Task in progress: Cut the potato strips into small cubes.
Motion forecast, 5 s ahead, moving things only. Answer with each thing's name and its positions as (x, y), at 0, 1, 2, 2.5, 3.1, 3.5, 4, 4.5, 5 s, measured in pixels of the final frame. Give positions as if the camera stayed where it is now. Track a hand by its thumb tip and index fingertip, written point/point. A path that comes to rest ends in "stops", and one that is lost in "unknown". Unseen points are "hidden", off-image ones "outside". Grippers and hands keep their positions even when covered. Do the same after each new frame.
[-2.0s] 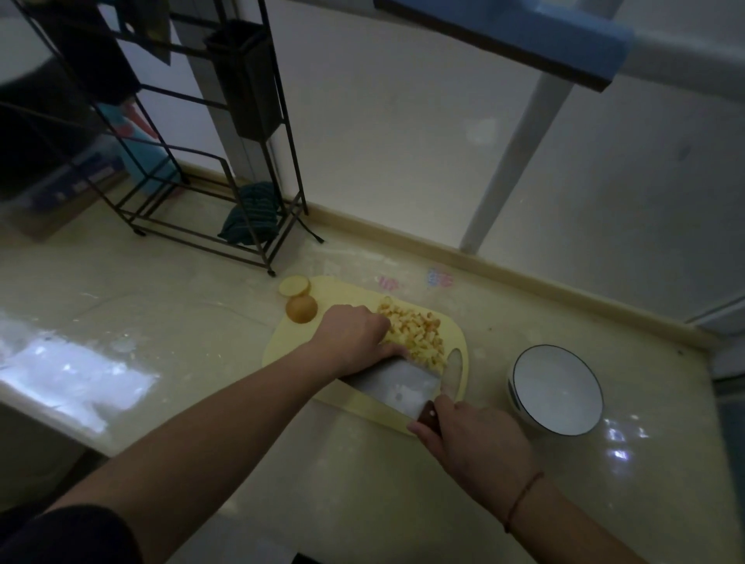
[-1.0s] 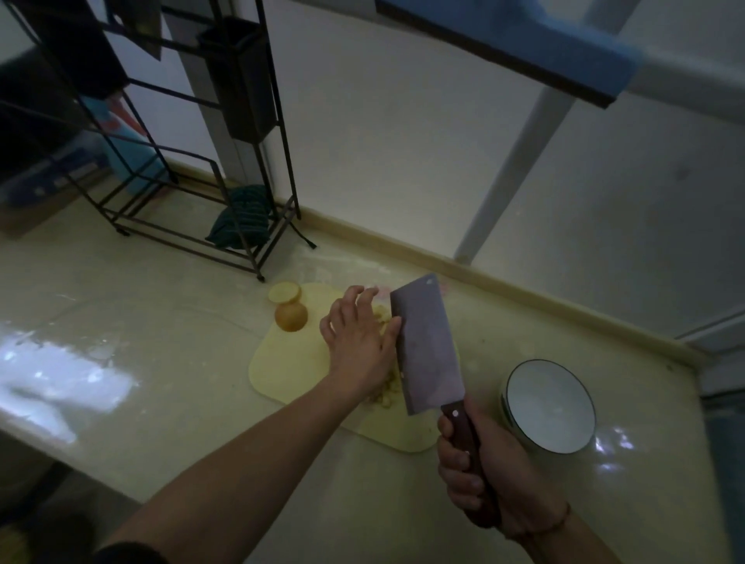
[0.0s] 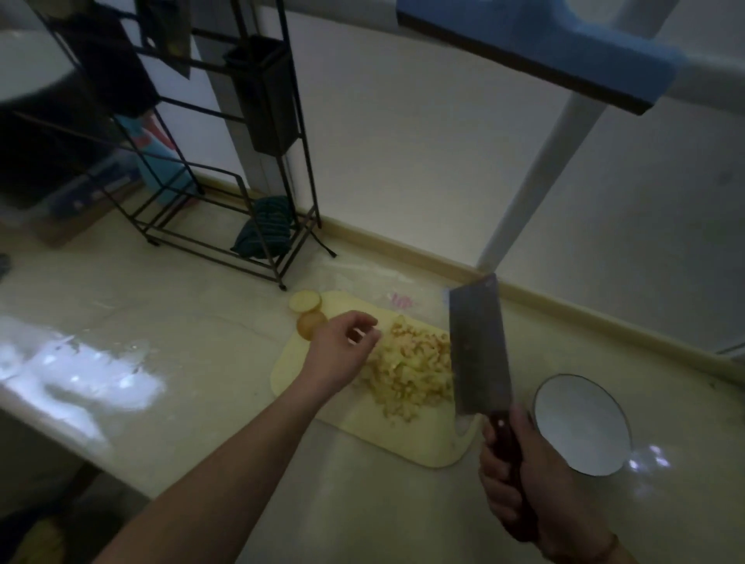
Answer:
cleaver with dark wooden handle: (484, 370) (366, 389) (363, 375) (325, 407) (384, 405) (374, 400) (360, 378) (352, 381) (357, 388)
round pale yellow potato slice: (305, 301) (314, 290) (309, 351) (270, 339) (322, 375) (329, 386) (330, 362) stops
left hand: (376, 328)/(374, 323) (330, 292)/(312, 270) (332, 348)/(304, 338) (285, 326)/(267, 335) (346, 379)/(310, 359) (338, 396)/(317, 365) (341, 377)/(324, 348) (335, 375)/(335, 361) (334, 375)/(339, 363)
right hand: (510, 396)/(485, 437) (383, 427)/(364, 468) (378, 401)/(367, 439) (347, 433)/(336, 472) (404, 438)/(399, 475) (393, 435)/(400, 477) (375, 412)/(384, 450) (368, 415)/(378, 451) (376, 429)/(381, 461)

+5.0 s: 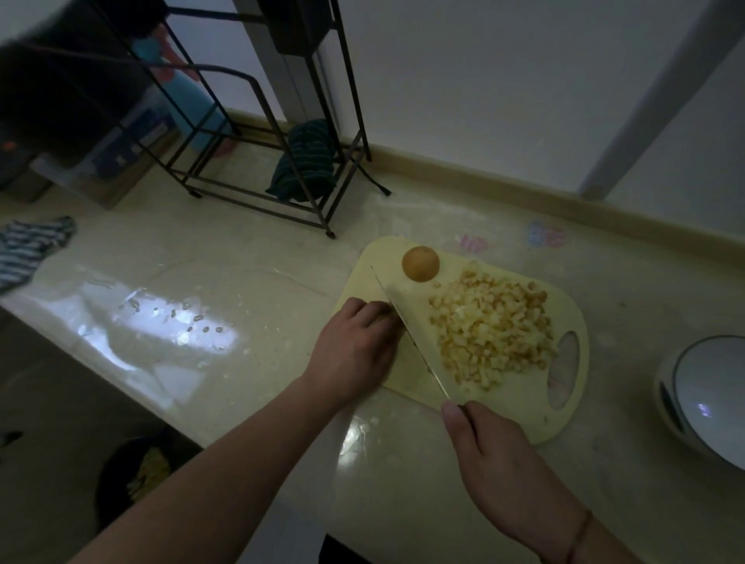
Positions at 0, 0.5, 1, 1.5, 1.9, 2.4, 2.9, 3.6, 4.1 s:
cleaver with dark wooden handle: (421, 352) (423, 333) (408, 347) (401, 326) (410, 325) (413, 332) (402, 342) (401, 331) (395, 344)
left hand: (392, 334)/(397, 320) (394, 332)/(393, 322) (384, 338)/(387, 326) (385, 334)/(387, 322) (385, 336)/(388, 324) (385, 338)/(386, 327) (383, 337)/(381, 327) (383, 337)/(381, 325) (374, 336)/(373, 333)
right hand: (449, 405)/(455, 441) (452, 370)/(456, 414) (438, 406)/(450, 438) (426, 370)/(435, 408) (439, 358)/(446, 403) (442, 372)/(451, 414) (433, 398)/(448, 434) (429, 375)/(432, 411) (430, 398)/(444, 436)

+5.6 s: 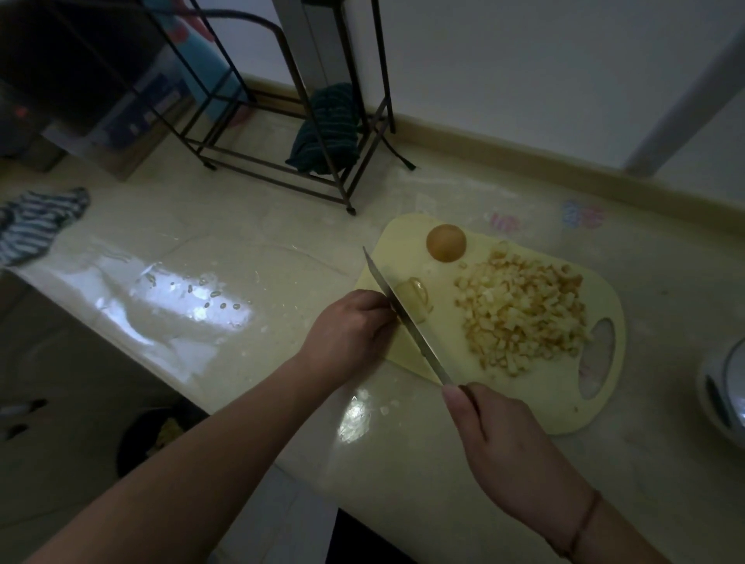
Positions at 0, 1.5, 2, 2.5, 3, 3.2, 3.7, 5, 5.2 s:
cleaver with dark wooden handle: (416, 333) (437, 351) (440, 340) (476, 306) (468, 308) (455, 303) (433, 310) (435, 307) (434, 303)
round pale yellow potato slice: (406, 301) (413, 299) (413, 299) (415, 303) (415, 299) (399, 293) (390, 299) (396, 295) (401, 294)
left hand: (394, 319)/(395, 319) (408, 326)/(394, 311) (381, 240)/(385, 229) (409, 314)/(429, 273) (411, 315)/(423, 289) (405, 310)/(397, 279) (379, 279)/(385, 274) (399, 315)/(394, 276) (405, 313)/(398, 273)
right hand: (453, 395)/(458, 425) (459, 414)/(470, 400) (483, 406)/(489, 414) (506, 353)/(497, 398) (495, 356)/(491, 401) (481, 352)/(474, 397) (458, 357)/(466, 399) (461, 349)/(470, 396) (460, 350)/(468, 395)

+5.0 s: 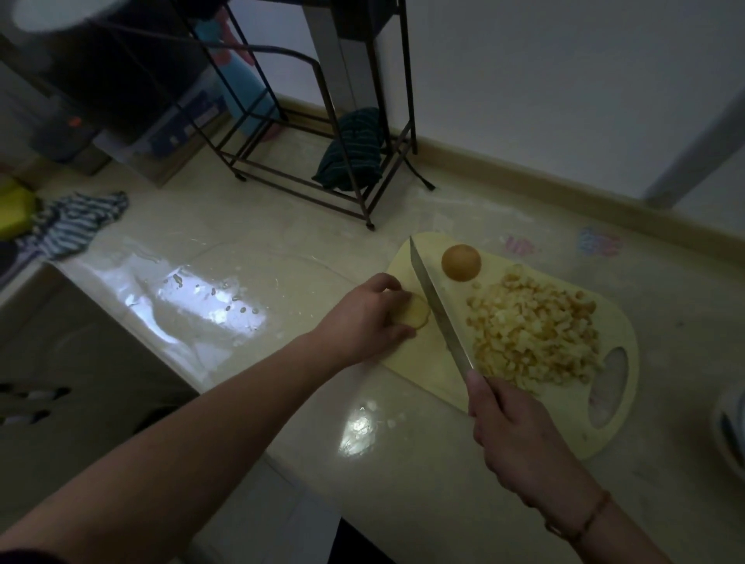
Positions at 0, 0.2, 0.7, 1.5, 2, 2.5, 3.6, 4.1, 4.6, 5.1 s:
cleaver with dark wooden handle: (447, 324) (446, 320) (441, 324) (447, 321) (450, 321) (439, 336) (449, 320) (428, 315) (452, 316) (425, 321)
round pale yellow potato slice: (410, 310) (415, 310) (422, 313) (423, 313) (423, 313) (427, 313) hidden (428, 315) (423, 315) (417, 315)
left hand: (411, 331)/(408, 292) (417, 328)/(412, 289) (420, 327)/(420, 315) (420, 326)/(426, 315) (422, 322)/(418, 317) (417, 326)/(420, 320) (419, 325)/(420, 322) (419, 325)/(424, 318) (420, 326)/(418, 322) (409, 327)/(407, 309)
right hand: (470, 368)/(477, 415) (469, 368)/(475, 414) (470, 373)/(474, 418) (470, 360)/(471, 407) (477, 365)/(476, 414) (469, 400)/(474, 435) (481, 355)/(480, 408) (444, 358)/(453, 409) (480, 345)/(478, 394) (447, 361)/(461, 414)

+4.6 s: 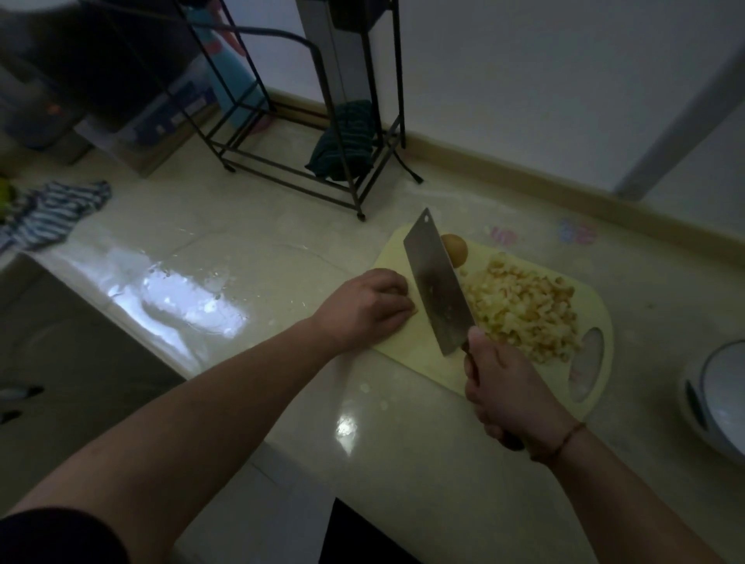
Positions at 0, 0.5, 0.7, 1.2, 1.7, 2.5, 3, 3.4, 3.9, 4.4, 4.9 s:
cleaver with dark wooden handle: (443, 298) (418, 301) (418, 303) (412, 293) (422, 295) (409, 296) (423, 291) (423, 287) (407, 297) (428, 291) (502, 290)
left hand: (411, 310)/(409, 307) (401, 312)/(399, 295) (401, 311)/(400, 295) (400, 311)/(402, 296) (398, 312)/(398, 297) (398, 310)/(402, 300) (399, 314)/(396, 303) (400, 314)/(398, 301) (392, 313)/(391, 305) (400, 297)/(398, 288) (455, 292)/(450, 287)
right hand: (470, 324)/(468, 371) (440, 338)/(452, 389) (441, 346)/(452, 394) (430, 333)/(435, 378) (447, 328)/(453, 383) (426, 339)/(430, 381) (448, 319)/(451, 370) (449, 314)/(456, 366) (432, 340)/(440, 385) (453, 335)/(457, 382) (530, 336)/(519, 392)

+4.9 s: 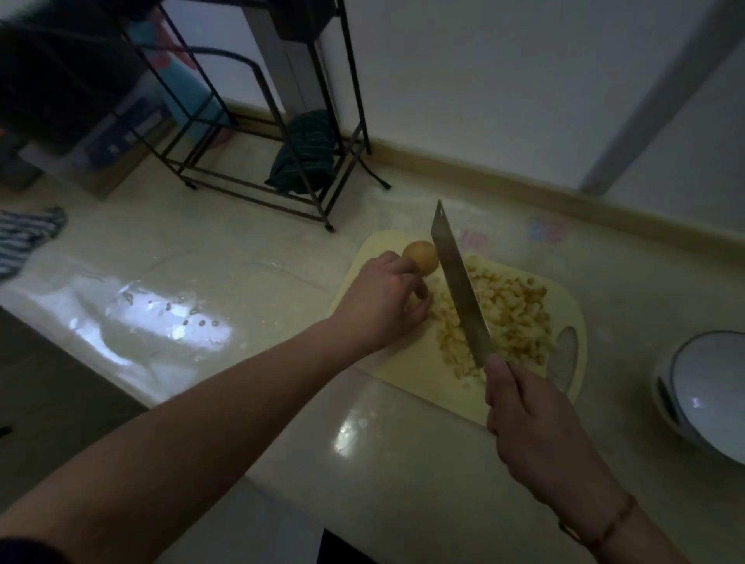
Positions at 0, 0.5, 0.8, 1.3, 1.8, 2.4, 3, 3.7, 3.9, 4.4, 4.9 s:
cleaver with dark wooden handle: (467, 302) (401, 318) (373, 315) (374, 324) (391, 306) (370, 324) (372, 307) (362, 320) (361, 320) (360, 309) (387, 319)
round pale yellow potato slice: (377, 312) (374, 312) (386, 307) (388, 307) (381, 313) (395, 305) (398, 300) stops
left hand: (425, 302)/(420, 297) (354, 315)/(352, 309) (365, 326)/(365, 315) (366, 327)/(371, 323) (370, 326)/(368, 324) (361, 330)/(366, 328) (365, 327)/(365, 328) (358, 327)/(358, 324) (357, 327)/(358, 324) (358, 325)/(359, 323) (371, 320)/(372, 314)
right hand: (496, 350)/(492, 405) (434, 369)/(437, 412) (397, 357)/(412, 403) (398, 372)/(409, 412) (421, 341)/(429, 389) (401, 376)/(415, 414) (404, 343)/(413, 388) (394, 367)/(404, 408) (394, 368)/(406, 407) (384, 350)/(397, 392) (421, 366)/(423, 403)

